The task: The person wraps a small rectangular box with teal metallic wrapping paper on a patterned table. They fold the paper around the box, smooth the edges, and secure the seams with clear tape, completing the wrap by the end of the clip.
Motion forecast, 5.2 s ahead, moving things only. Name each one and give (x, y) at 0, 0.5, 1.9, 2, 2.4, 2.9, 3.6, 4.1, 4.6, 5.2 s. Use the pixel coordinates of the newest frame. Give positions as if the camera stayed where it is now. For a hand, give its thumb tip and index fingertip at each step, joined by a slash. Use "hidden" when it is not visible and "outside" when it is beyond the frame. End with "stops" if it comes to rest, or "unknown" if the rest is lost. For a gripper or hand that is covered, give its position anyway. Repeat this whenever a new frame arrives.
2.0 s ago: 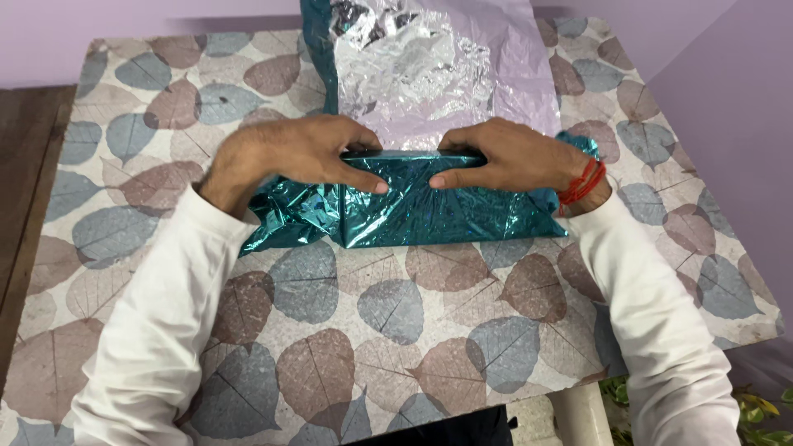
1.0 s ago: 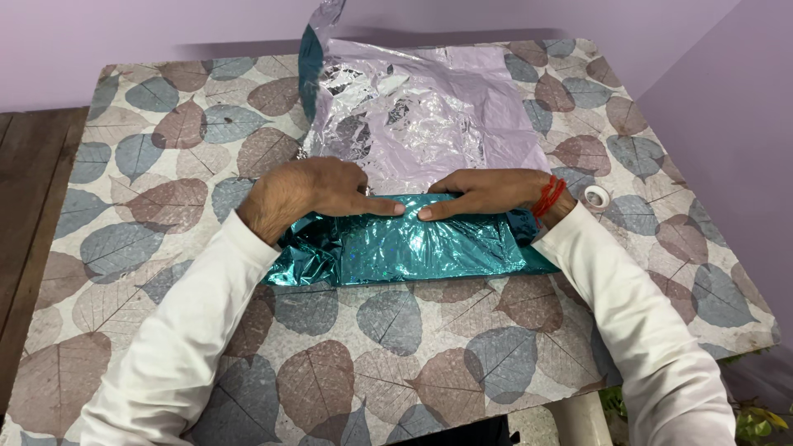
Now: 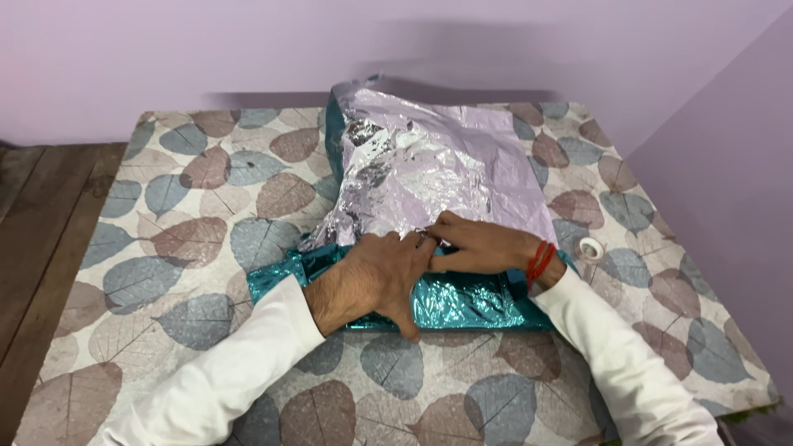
teal metallic wrapping paper with a small box inside: (439, 275) (439, 274) (451, 249) (450, 249) (456, 251) (451, 250) (424, 251) (396, 246) (376, 249) (369, 248)
left hand: (406, 346)/(419, 241) (406, 338)/(420, 238) (432, 334)/(434, 228) (424, 322)/(431, 235) (410, 327)/(422, 240) (415, 328)/(426, 235) (374, 334)/(395, 231) (356, 338)/(379, 226) (298, 262)/(310, 218) (249, 271)/(267, 220)
right hand: (429, 264)/(429, 237) (429, 263)/(437, 238) (465, 323)/(470, 231) (466, 322)/(466, 232) (522, 322)/(524, 216) (478, 324)/(473, 231) (459, 323)/(451, 238) (405, 336)/(408, 223) (383, 322)/(382, 228) (379, 328)/(381, 230)

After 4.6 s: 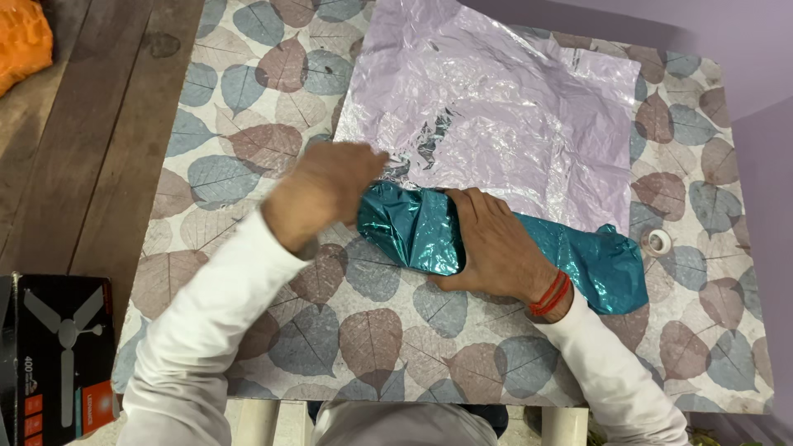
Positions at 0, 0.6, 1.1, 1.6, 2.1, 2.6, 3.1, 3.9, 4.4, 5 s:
teal metallic wrapping paper with a small box inside: (440, 211) (435, 211) (442, 214) (450, 237) (470, 221) (471, 220) (473, 218) (502, 225) (500, 228) (500, 232)
left hand: (362, 206)/(380, 164) (320, 212)/(341, 162) (392, 278)/(432, 183) (419, 296)/(464, 182) (410, 281)/(450, 185) (410, 281)/(445, 192) (419, 291)/(453, 188) (456, 290)/(475, 210) stops
right hand: (433, 282)/(451, 191) (429, 285)/(448, 192) (434, 284)/(450, 191) (432, 288)/(455, 198) (473, 296)/(497, 204) (474, 301)/(499, 200) (483, 293)/(505, 204) (554, 308)/(581, 209) (496, 294)/(513, 207) (485, 301)/(511, 203)

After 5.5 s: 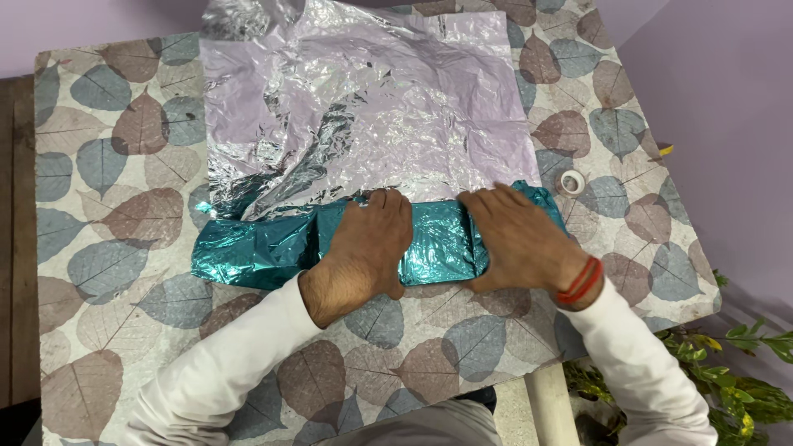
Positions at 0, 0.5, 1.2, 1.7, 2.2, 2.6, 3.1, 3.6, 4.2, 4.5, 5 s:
teal metallic wrapping paper with a small box inside: (421, 217) (415, 223) (402, 220) (402, 218) (397, 221) (403, 218) (398, 226) (402, 216) stops
left hand: (392, 296)/(390, 209) (391, 292)/(391, 210) (378, 304)/(370, 211) (375, 299)/(368, 217) (375, 298)/(371, 218) (376, 299)/(370, 217) (371, 297)/(372, 219) stops
right hand: (467, 288)/(463, 191) (417, 291)/(414, 199) (422, 297)/(420, 198) (426, 290)/(420, 197) (412, 302)/(407, 194) (457, 289)/(449, 192) (407, 293)/(397, 196) (468, 283)/(465, 196) (405, 292)/(405, 198) (446, 288)/(444, 193) (420, 291)/(415, 194)

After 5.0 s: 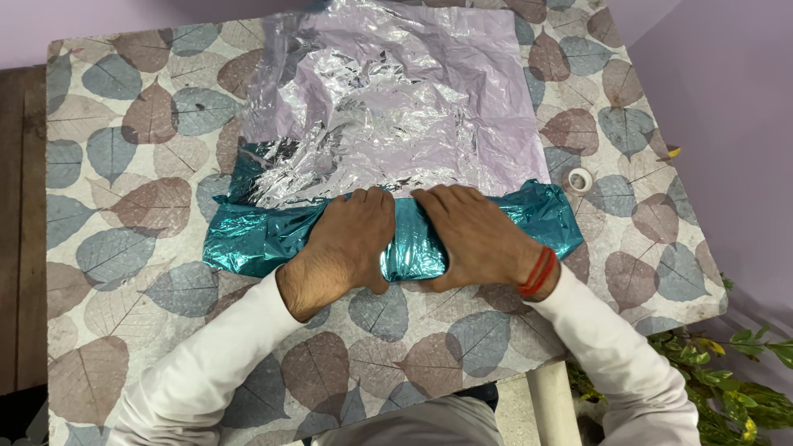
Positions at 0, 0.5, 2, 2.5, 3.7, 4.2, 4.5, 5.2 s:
teal metallic wrapping paper with a small box inside: (406, 214) (408, 212) (464, 212) (466, 213) (466, 214) (470, 215) (469, 214) (425, 211)
left hand: (375, 291)/(374, 211) (376, 288)/(375, 208) (441, 286)/(437, 209) (440, 284)/(438, 206) (444, 284)/(439, 208) (443, 283)/(439, 208) (442, 282)/(437, 212) (530, 271)/(535, 181)
right hand: (425, 288)/(422, 190) (450, 288)/(454, 188) (468, 263)/(489, 183) (508, 204)/(509, 192) (499, 197)/(488, 153) (530, 175)/(536, 142) (562, 187)/(569, 177) (547, 192)/(555, 186)

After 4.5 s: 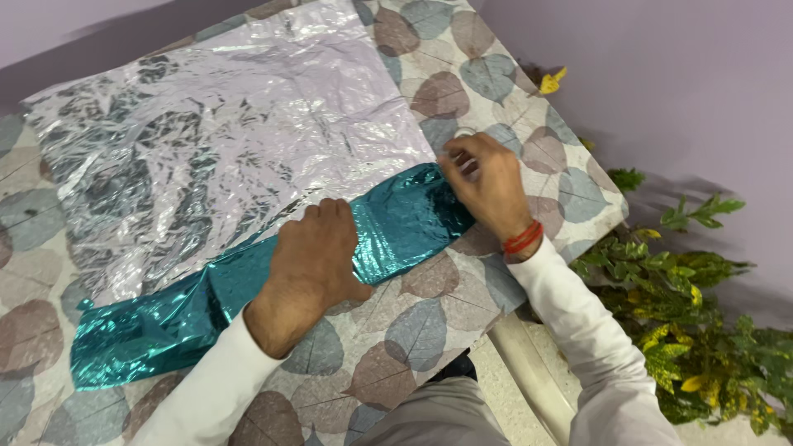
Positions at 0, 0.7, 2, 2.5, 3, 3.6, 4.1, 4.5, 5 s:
teal metallic wrapping paper with a small box inside: (365, 217) (323, 228) (367, 215) (318, 242) (317, 239) (316, 248) (319, 234) (316, 249) (312, 234)
left hand: (364, 292)/(334, 225) (442, 249)/(416, 162) (400, 278)/(350, 178) (337, 320)/(296, 212) (322, 325)/(289, 230) (322, 321)/(290, 229) (321, 325)/(289, 237) (321, 325)/(289, 233) (316, 319)/(284, 250)
right hand: (442, 159)/(446, 147) (434, 168)/(439, 159) (404, 211)/(411, 133) (353, 328)/(307, 205) (358, 307)/(306, 206) (342, 314)/(298, 214) (391, 288)/(353, 197) (342, 315)/(297, 216) (369, 299)/(326, 207)

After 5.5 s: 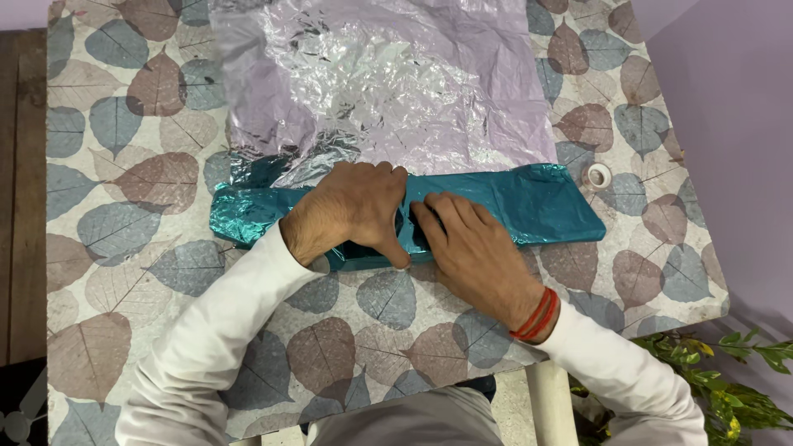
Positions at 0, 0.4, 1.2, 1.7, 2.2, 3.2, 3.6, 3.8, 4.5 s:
teal metallic wrapping paper with a small box inside: (414, 188) (412, 184) (416, 188) (422, 177) (414, 175) (430, 155) (421, 161) (426, 160) (415, 150)
left hand: (395, 265)/(381, 202) (397, 262)/(379, 192) (384, 224)/(390, 183) (386, 207)/(387, 176) (377, 199)/(387, 168) (402, 192)/(395, 157) (404, 192)/(399, 158) (410, 186)/(405, 155) (397, 187)/(397, 139)
right hand: (443, 251)/(419, 201) (428, 256)/(415, 198) (440, 217)/(427, 169) (445, 202)/(452, 167) (444, 225)/(448, 142) (554, 182)/(558, 124) (434, 196)/(435, 143) (427, 193)/(436, 141) (394, 194)/(418, 139)

